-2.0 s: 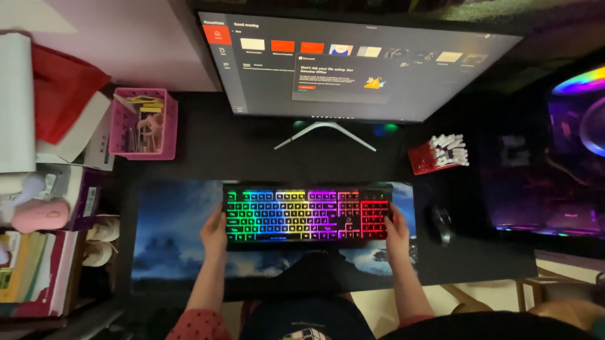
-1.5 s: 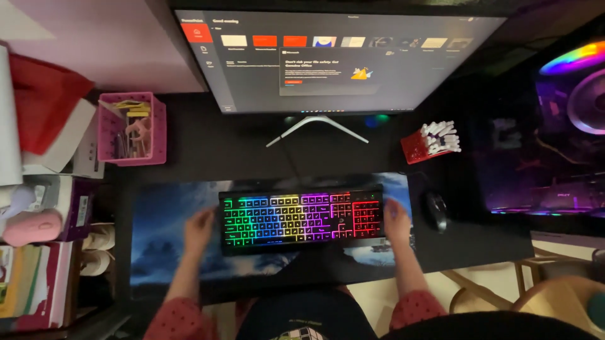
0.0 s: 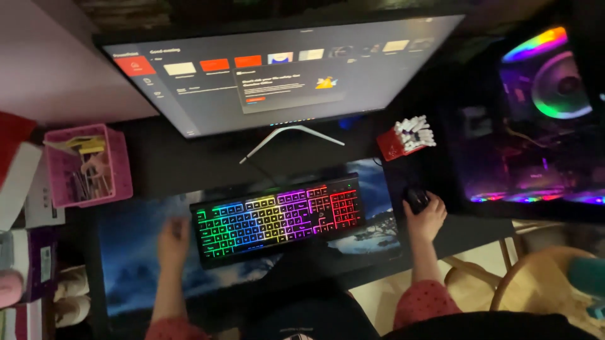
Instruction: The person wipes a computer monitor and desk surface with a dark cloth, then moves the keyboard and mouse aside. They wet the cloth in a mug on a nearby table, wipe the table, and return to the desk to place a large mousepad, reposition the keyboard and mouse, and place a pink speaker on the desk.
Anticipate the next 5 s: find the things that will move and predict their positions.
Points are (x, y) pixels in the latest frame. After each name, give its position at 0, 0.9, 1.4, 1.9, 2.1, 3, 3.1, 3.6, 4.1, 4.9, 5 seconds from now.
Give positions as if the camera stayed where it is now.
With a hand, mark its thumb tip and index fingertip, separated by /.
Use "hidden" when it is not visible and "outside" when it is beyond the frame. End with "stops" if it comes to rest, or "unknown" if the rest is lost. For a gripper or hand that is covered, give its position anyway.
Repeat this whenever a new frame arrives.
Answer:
black computer mouse: (417, 199) (379, 214) (377, 219) (376, 224) (375, 226) (386, 197) (395, 196) (403, 191) (416, 193) stops
pink computer mouse: (8, 286) (8, 286) (8, 286) (27, 267) (26, 287) (377, 209) (377, 205) (363, 189) (377, 191) stops
left hand: (187, 220)/(182, 220) (204, 248)/(202, 243) (60, 314)/(27, 315) (26, 256)/(16, 259) (40, 284)/(35, 288) (394, 209)/(359, 203) (391, 208)/(361, 200) (375, 197)/(354, 181) (217, 245)/(203, 246) (182, 259)/(177, 256) (160, 271)/(137, 273)
right hand: (405, 202)/(429, 192) (373, 218)/(394, 201) (256, 276)/(248, 269) (297, 298)/(285, 295) (313, 302)/(305, 293) (369, 208)/(372, 190) (383, 200)/(391, 182) (390, 199)/(403, 179) (360, 216)/(359, 207) (384, 220)/(382, 215) (398, 226)/(405, 221)

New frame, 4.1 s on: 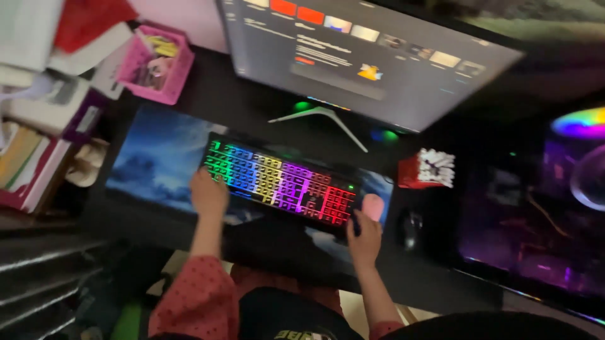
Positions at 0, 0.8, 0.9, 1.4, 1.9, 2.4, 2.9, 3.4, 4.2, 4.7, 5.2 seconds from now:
rainbow backlit keyboard: (280, 184) (275, 181) (275, 181) (275, 181) (275, 181) (275, 181) (275, 181) (275, 181) (284, 172) (295, 164) (301, 170)
large blue wolf-print mousepad: (248, 194) (248, 194) (252, 188) (251, 188) (256, 192) (259, 195) (260, 183) (268, 181) stops
left hand: (218, 176)/(207, 170) (187, 176)/(184, 172) (165, 175)/(148, 166) (145, 175)/(107, 174) (146, 152)/(127, 150) (144, 142)/(136, 143) (186, 130)/(184, 116) (222, 119)/(217, 114) (215, 138)/(215, 139) (226, 132)/(226, 128) (145, 161)/(125, 164)
right hand: (351, 219)/(354, 210) (374, 240)/(374, 234) (385, 255)/(394, 253) (387, 247)/(389, 252) (393, 238)/(393, 242) (402, 232)/(406, 238) (381, 184)/(385, 183) (339, 155)/(344, 150) (356, 190)/(366, 187) (362, 182)/(374, 179) (367, 250)/(381, 256)

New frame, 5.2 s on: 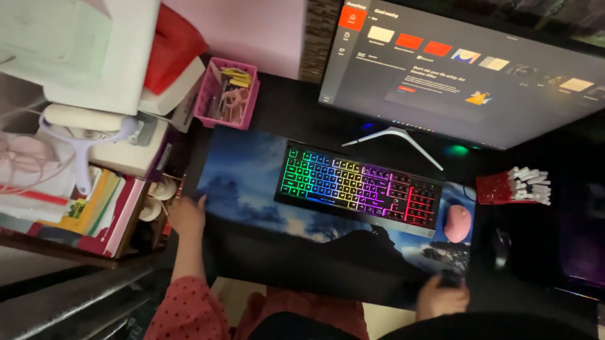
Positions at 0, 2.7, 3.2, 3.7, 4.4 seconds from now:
pink microphone-like speaker with cable: (21, 159) outside outside (63, 182) (220, 176)
left hand: (204, 195)/(182, 200) outside outside (79, 201)/(11, 194) (224, 199)/(212, 166)

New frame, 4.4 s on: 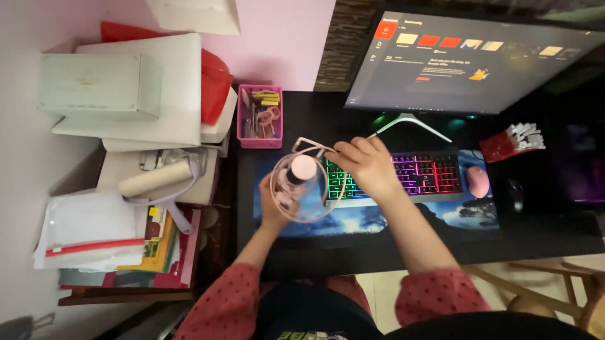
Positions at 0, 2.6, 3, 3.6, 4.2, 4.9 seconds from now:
pink microphone-like speaker with cable: (298, 178) (319, 118) (324, 121) (330, 110) (313, 122) (311, 106)
left hand: (291, 203)/(276, 176) (319, 111)/(322, 111) (327, 92)/(325, 94) (325, 133)/(320, 105) (295, 121)/(298, 91) (290, 128)/(282, 90)

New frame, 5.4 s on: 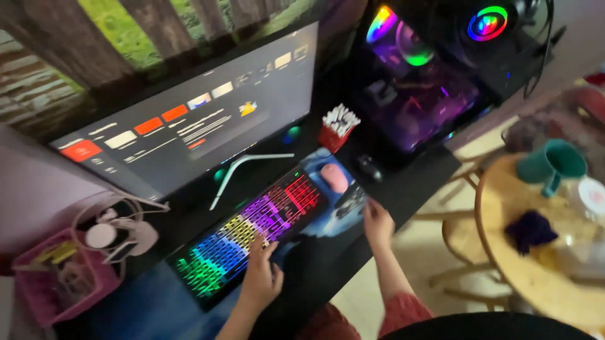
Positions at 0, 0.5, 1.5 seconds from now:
red holder with white markers: (337, 127) (332, 130) (212, 265)
left hand: (275, 265)/(274, 243) (320, 251)/(318, 232) outside
right hand: (366, 206)/(368, 200) (339, 134)/(336, 135) (232, 250)/(221, 244)

